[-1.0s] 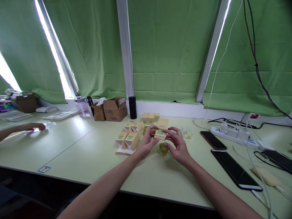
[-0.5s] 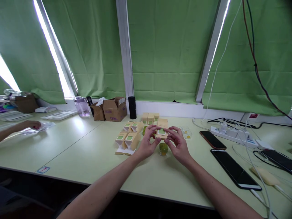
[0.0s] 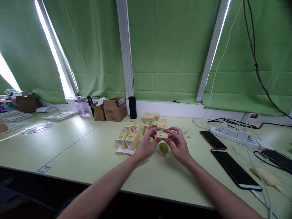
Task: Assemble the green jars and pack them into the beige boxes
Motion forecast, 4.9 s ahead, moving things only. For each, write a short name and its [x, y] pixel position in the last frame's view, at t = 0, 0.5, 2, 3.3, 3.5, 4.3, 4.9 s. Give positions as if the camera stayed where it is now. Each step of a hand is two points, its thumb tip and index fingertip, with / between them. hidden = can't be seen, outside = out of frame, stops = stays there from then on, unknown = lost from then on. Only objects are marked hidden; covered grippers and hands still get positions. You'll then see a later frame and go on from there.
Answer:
beige cardboard box with green label: [162, 131] [161, 131] [158, 126] [159, 141] [158, 141] [158, 143] [158, 144]
assembled green jar: [163, 149] [163, 149] [163, 149] [168, 143] stops
left hand: [161, 137]/[161, 130] [160, 137]/[160, 130] [157, 133]/[153, 125] [155, 147]/[157, 139] [156, 143]/[154, 132] [155, 133]/[157, 134] [154, 135]/[157, 132]
right hand: [166, 139]/[164, 130] [166, 138]/[164, 131] [165, 143]/[164, 128] [170, 145]/[169, 140] stops

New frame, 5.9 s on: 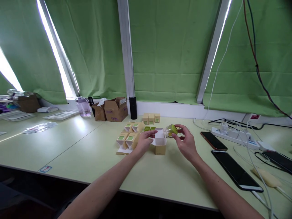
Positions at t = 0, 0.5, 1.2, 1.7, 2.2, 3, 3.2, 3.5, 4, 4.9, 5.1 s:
assembled green jar: [172, 130] [168, 132] [164, 139] [162, 143] [161, 145] [162, 145] [162, 145] [162, 145] [162, 145] hidden hidden
left hand: [152, 142]/[158, 132] [153, 143]/[159, 133] [154, 143]/[160, 133] [154, 143]/[160, 133] [154, 143]/[160, 133] [155, 139]/[160, 134] [155, 141]/[160, 134] [158, 140]/[159, 134] [160, 141]/[159, 134] stops
right hand: [173, 134]/[174, 127] [169, 136]/[170, 129] [165, 144]/[165, 137] [165, 141]/[163, 143] [163, 142]/[162, 145] [172, 136]/[170, 134] [169, 138]/[169, 134] [170, 141]/[169, 135] [170, 142]/[169, 135] [165, 141]/[167, 136] [164, 141]/[167, 136]

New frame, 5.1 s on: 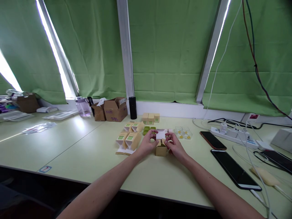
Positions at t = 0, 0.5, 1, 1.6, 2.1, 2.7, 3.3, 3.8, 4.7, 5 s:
left hand: [159, 142]/[158, 134] [159, 142]/[157, 134] [159, 142]/[156, 134] [160, 142]/[158, 140] [158, 142]/[158, 140] [159, 140]/[160, 138] stops
right hand: [163, 141]/[166, 136] [163, 142]/[165, 136] [163, 142]/[165, 136] [163, 142]/[164, 137] [165, 143]/[165, 143] [166, 145]/[166, 146] [167, 146]/[166, 147] [166, 145]/[166, 146] [167, 146]/[167, 147] [166, 143]/[166, 143]

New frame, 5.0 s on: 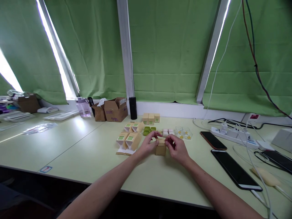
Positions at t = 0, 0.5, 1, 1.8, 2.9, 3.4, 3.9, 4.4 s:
left hand: [158, 143]/[161, 137] [158, 142]/[161, 137] [157, 145]/[161, 137] [157, 145]/[160, 136] [156, 141]/[158, 135] [154, 139]/[156, 135] [161, 140]/[161, 131] [160, 147]/[166, 141]

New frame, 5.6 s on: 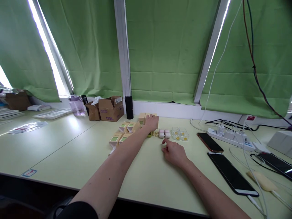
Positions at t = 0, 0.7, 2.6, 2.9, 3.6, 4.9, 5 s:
green jar lid: [149, 134] [149, 134] [149, 134] [149, 136] [150, 139] [159, 140] [159, 139]
left hand: [154, 125]/[157, 121] [158, 131]/[159, 124] unknown
right hand: [165, 150]/[164, 145] [165, 150]/[164, 145] [165, 150]/[163, 148] [165, 150]/[163, 148] [164, 149]/[163, 147] [160, 144]/[162, 134] [160, 144]/[163, 134]

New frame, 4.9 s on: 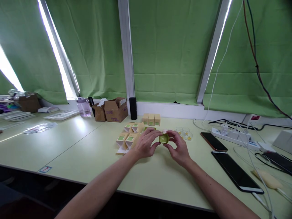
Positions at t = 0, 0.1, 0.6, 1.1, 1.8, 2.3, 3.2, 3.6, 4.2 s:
green jar lid: [164, 139] [164, 138] [164, 136] [162, 139] [164, 139] [161, 136] [153, 128] [153, 128] [155, 130]
left hand: [159, 142]/[163, 135] [159, 142]/[163, 135] [159, 139]/[160, 135] [157, 136]/[157, 140] [159, 142]/[164, 134] [160, 140]/[162, 131] [153, 131]/[153, 124] [153, 131]/[152, 124] [155, 136]/[154, 126]
right hand: [165, 143]/[166, 133] [165, 143]/[168, 132] [166, 143]/[167, 131] [164, 143]/[163, 134] [164, 142]/[165, 136] [166, 141]/[165, 136] [163, 141]/[160, 141] [163, 143]/[160, 144] [163, 138]/[160, 138]

